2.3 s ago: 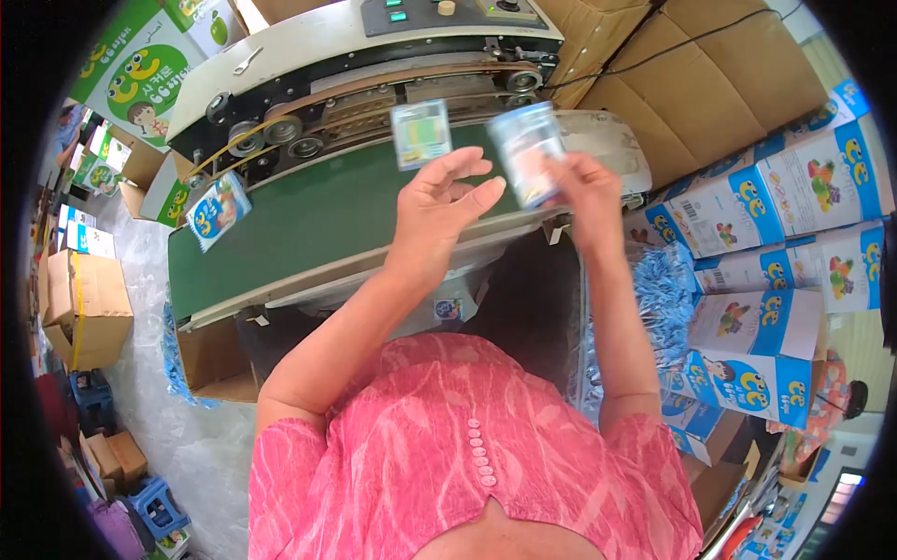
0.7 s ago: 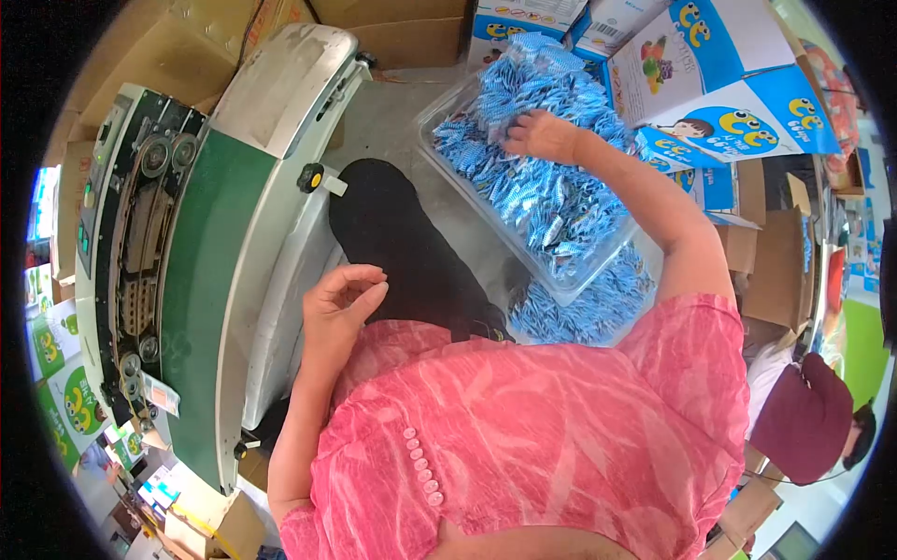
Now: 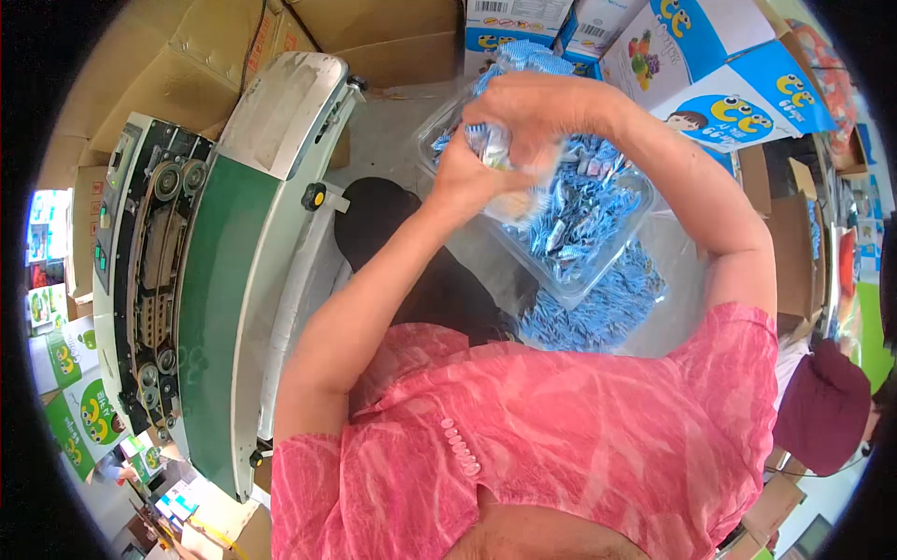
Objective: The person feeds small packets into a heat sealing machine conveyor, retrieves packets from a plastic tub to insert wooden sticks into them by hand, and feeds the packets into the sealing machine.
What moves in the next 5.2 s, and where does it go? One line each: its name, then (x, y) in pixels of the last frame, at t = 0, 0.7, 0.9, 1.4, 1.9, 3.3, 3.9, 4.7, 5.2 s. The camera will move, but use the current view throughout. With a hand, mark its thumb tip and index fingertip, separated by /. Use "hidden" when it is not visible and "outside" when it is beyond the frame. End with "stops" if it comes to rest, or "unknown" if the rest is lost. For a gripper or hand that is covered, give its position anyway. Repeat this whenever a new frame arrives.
stack of blue-striped packets: (505, 165) (529, 109) (516, 113) (465, 161) (266, 222) (172, 345) (168, 343) (162, 340) (163, 348)
open blue-striped packet: hidden (557, 172) (593, 168) (557, 228) hidden hidden hidden hidden hidden
blue-striped packet of sticks: hidden hidden hidden (486, 161) (305, 150) (149, 360) (149, 360) (149, 360) hidden
blue-striped packet of sticks: hidden hidden hidden hidden (271, 212) (169, 311) (180, 199) (148, 382) (148, 382)
blue-striped packet of sticks: hidden hidden hidden hidden hidden hidden hidden (195, 184) (174, 246)
left hand: (534, 177)/(502, 124) (557, 144)/(546, 115) (539, 144)/(527, 113) (488, 198)/(475, 149) (300, 237)/(290, 195) (183, 339)/(173, 315) unknown
right hand: (526, 162)/(490, 134) (582, 180)/(561, 175) (597, 177)/(599, 167) (530, 191)/(532, 167) (338, 151)/(341, 136) (188, 309)/(175, 292) (190, 184)/(202, 174) (203, 189)/(210, 182) (178, 224)/(186, 210)

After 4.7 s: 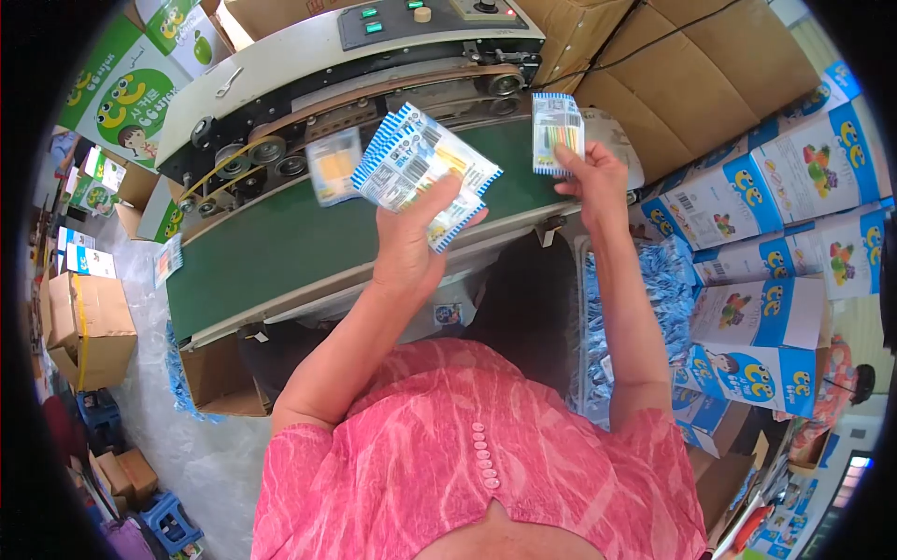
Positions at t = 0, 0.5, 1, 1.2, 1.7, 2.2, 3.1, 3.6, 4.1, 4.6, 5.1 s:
stack of blue-striped packets: (423, 171) (418, 177) (447, 173) (434, 173) (424, 178) (443, 181) (443, 182) (434, 185) (446, 191) (428, 195) (413, 194)
blue-striped packet of sticks: (556, 134) (478, 129) (478, 129) (478, 129) (478, 129) (478, 129) hidden hidden hidden hidden hidden
blue-striped packet of sticks: hidden hidden (525, 141) (552, 125) (433, 115) (433, 115) (433, 115) hidden hidden hidden hidden
blue-striped packet of sticks: hidden hidden hidden hidden (476, 154) (527, 116) (314, 176) (314, 176) (314, 176) hidden hidden
blue-striped packet of sticks: hidden hidden hidden hidden hidden hidden (536, 121) (414, 133) (414, 133) (414, 133) hidden
blue-striped packet of sticks: hidden hidden hidden hidden hidden hidden hidden (491, 171) (531, 117) (409, 138) (409, 138)
blue-striped packet of sticks: hidden hidden hidden hidden hidden hidden hidden hidden hidden (534, 144) (490, 129)
left hand: (454, 182)/(444, 158) (445, 194)/(441, 168) (470, 195)/(463, 168) (459, 199)/(451, 171) (452, 199)/(443, 171) (470, 203)/(459, 173) (464, 201)/(454, 172) (469, 196)/(458, 169) (471, 203)/(462, 176) (468, 195)/(458, 175) (451, 195)/(441, 179)
right hand: (559, 146)/(557, 145) (517, 132)/(520, 130) (549, 154)/(531, 158) (565, 129)/(553, 137) (502, 166)/(490, 164) (538, 124)/(530, 132) (551, 126)/(543, 131) (509, 183)/(497, 182) (545, 121)/(538, 127) (534, 169)/(525, 167) (518, 131)/(524, 132)

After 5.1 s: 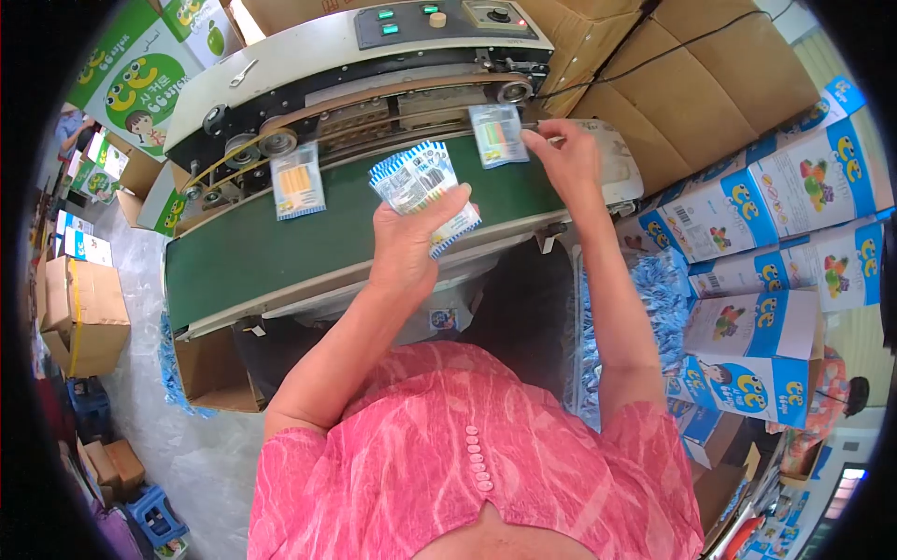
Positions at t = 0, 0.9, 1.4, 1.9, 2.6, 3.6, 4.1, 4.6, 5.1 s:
stack of blue-striped packets: (423, 192) (464, 189) (456, 189) (458, 187) hidden hidden hidden hidden hidden
open blue-striped packet: hidden hidden hidden hidden hidden (690, 385) (610, 370) (614, 369) (599, 376)
blue-striped packet of sticks: hidden (535, 124) (420, 143) (420, 143) (420, 143) hidden hidden hidden hidden
blue-striped packet of sticks: hidden hidden (513, 165) (513, 130) (341, 166) hidden hidden hidden hidden
blue-striped packet of sticks: hidden hidden (457, 189) (459, 187) (541, 127) (549, 280) hidden hidden hidden
left hand: (461, 195)/(451, 179) (484, 197)/(475, 176) (475, 186)/(477, 170) (473, 184)/(484, 176) (495, 215)/(494, 188) (615, 349)/(620, 340) (608, 371)/(611, 365) (625, 374)/(628, 367) (606, 382)/(604, 379)
right hand: (525, 138)/(531, 140) (546, 139)/(545, 136) (526, 181)/(516, 183) (529, 132)/(528, 137) (544, 133)/(541, 136) (724, 429)/(719, 424) (618, 370)/(622, 379) (635, 379)/(639, 371) (628, 385)/(627, 384)

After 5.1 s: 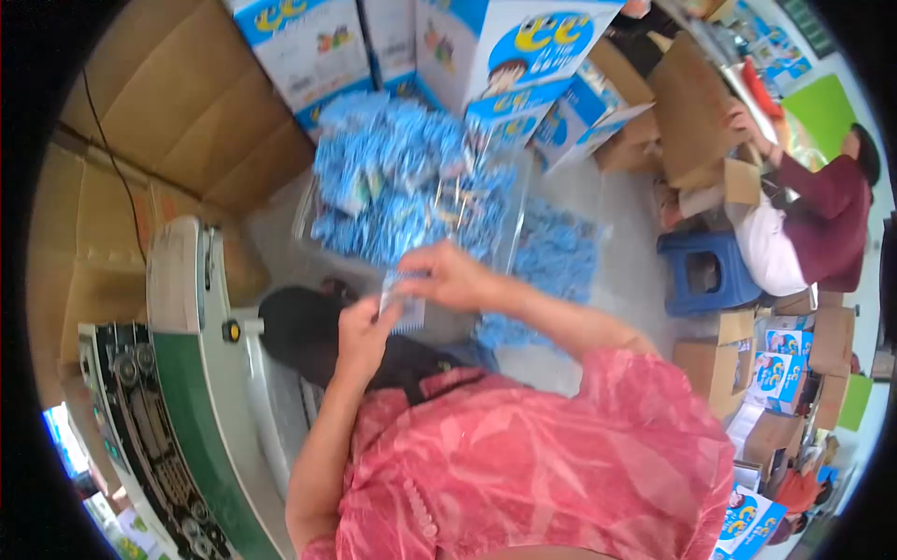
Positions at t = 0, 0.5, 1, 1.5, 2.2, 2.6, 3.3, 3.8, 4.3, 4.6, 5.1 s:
open blue-striped packet: (402, 300) (396, 294) (389, 293) (385, 292) (397, 322) (343, 314) (358, 322) (368, 320) (369, 318) (363, 326) (352, 317)
bunch of thin wooden sticks: hidden hidden hidden (458, 179) (363, 298) (339, 284) (336, 310) (338, 310) (340, 311) (351, 321) hidden
left hand: (398, 308)/(400, 303) (389, 302)/(390, 295) (382, 298)/(387, 290) (374, 299)/(381, 289) (379, 336)/(378, 323) (341, 341)/(340, 326) (353, 341)/(351, 324) (358, 342)/(358, 326) (360, 344)/(363, 326) (361, 341)/(367, 324) (342, 326)/(350, 321)
right hand: (402, 291)/(406, 283) (472, 202)/(479, 195) (478, 189)/(487, 188) (458, 195)/(466, 193) (365, 307)/(364, 307) (332, 261)/(332, 260) (324, 293)/(327, 293) unknown

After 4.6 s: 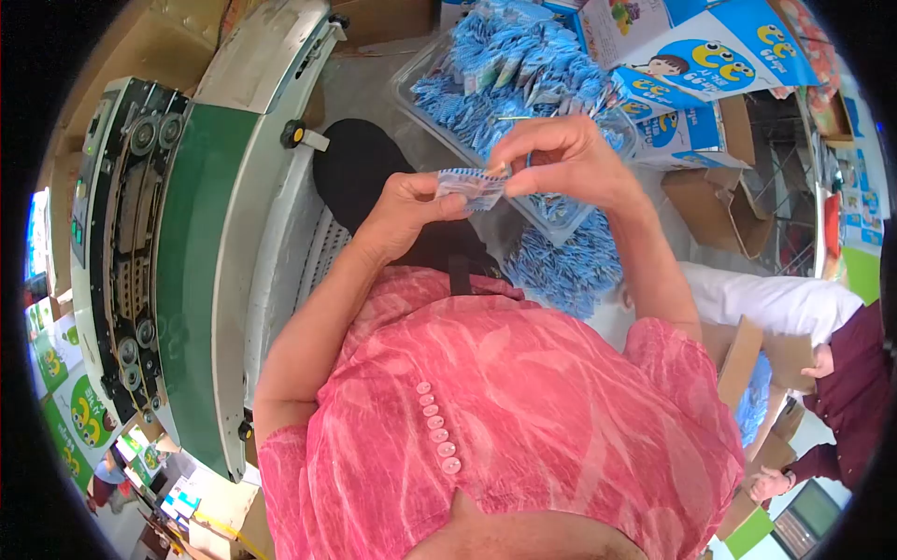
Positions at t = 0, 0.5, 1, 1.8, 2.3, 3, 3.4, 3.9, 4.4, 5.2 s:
open blue-striped packet: (471, 189) (447, 175) (449, 174) (453, 175) (459, 175) (479, 194) (490, 222) (484, 219) (484, 222) (467, 216)
bunch of thin wooden sticks: hidden (544, 133) (544, 133) (545, 130) (546, 125) (473, 155) (480, 179) (474, 178) (467, 187) (498, 194)
left hand: (464, 202)/(474, 190) (443, 179)/(452, 178) (445, 178)/(453, 178) (449, 179)/(458, 170) (451, 179)/(463, 169) (471, 200)/(478, 193) (479, 223)/(482, 215) (473, 220)/(477, 211) (475, 220)/(479, 209) (458, 221)/(465, 214)
right hand: (506, 184)/(502, 171) (557, 144)/(560, 140) (565, 142)/(556, 141) (546, 147)/(553, 144) (549, 138)/(551, 142) (473, 170)/(470, 162) (481, 193)/(476, 187) (477, 167)/(471, 174) (469, 178)/(459, 174) (466, 190)/(463, 188)

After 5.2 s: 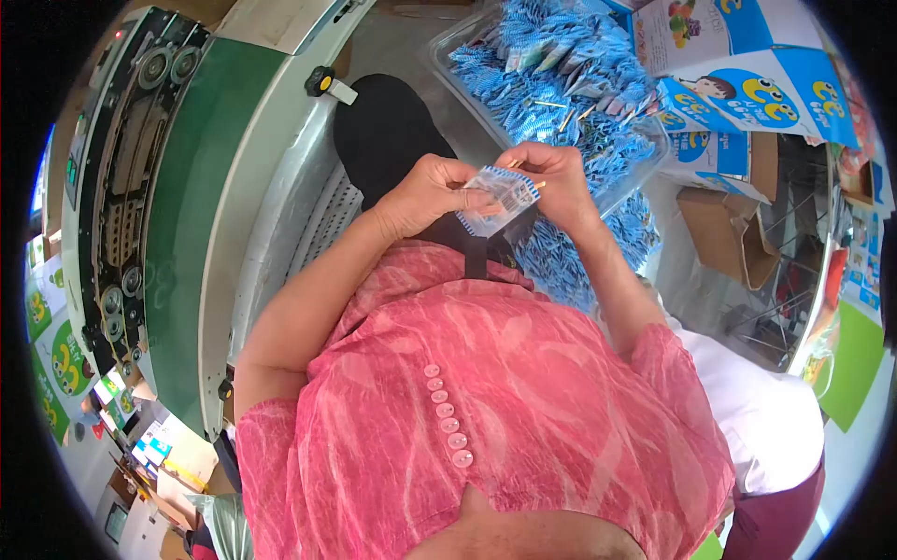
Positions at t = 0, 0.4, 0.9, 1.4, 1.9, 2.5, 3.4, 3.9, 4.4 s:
open blue-striped packet: (498, 200) (448, 180) (444, 159) (469, 180) (451, 187) (437, 186) (434, 192) (436, 188) (454, 176)
bunch of thin wooden sticks: (537, 185) (496, 143) (498, 154) (474, 146) (504, 116) (493, 151) (448, 170) (446, 175) (510, 145)
left hand: (487, 204)/(495, 197) (442, 180)/(455, 176) (434, 175)/(440, 162) (449, 198)/(459, 181) (438, 196)/(452, 189) (419, 197)/(423, 192) (415, 205)/(416, 195) (424, 199)/(431, 190) (436, 186)/(445, 178)
right hand: (501, 172)/(499, 170) (489, 151)/(487, 144) (511, 129)/(509, 121) (472, 124)/(472, 120) (508, 105)/(508, 101) (503, 123)/(504, 121) (450, 141)/(453, 135) (446, 187)/(432, 171) (535, 116)/(527, 106)

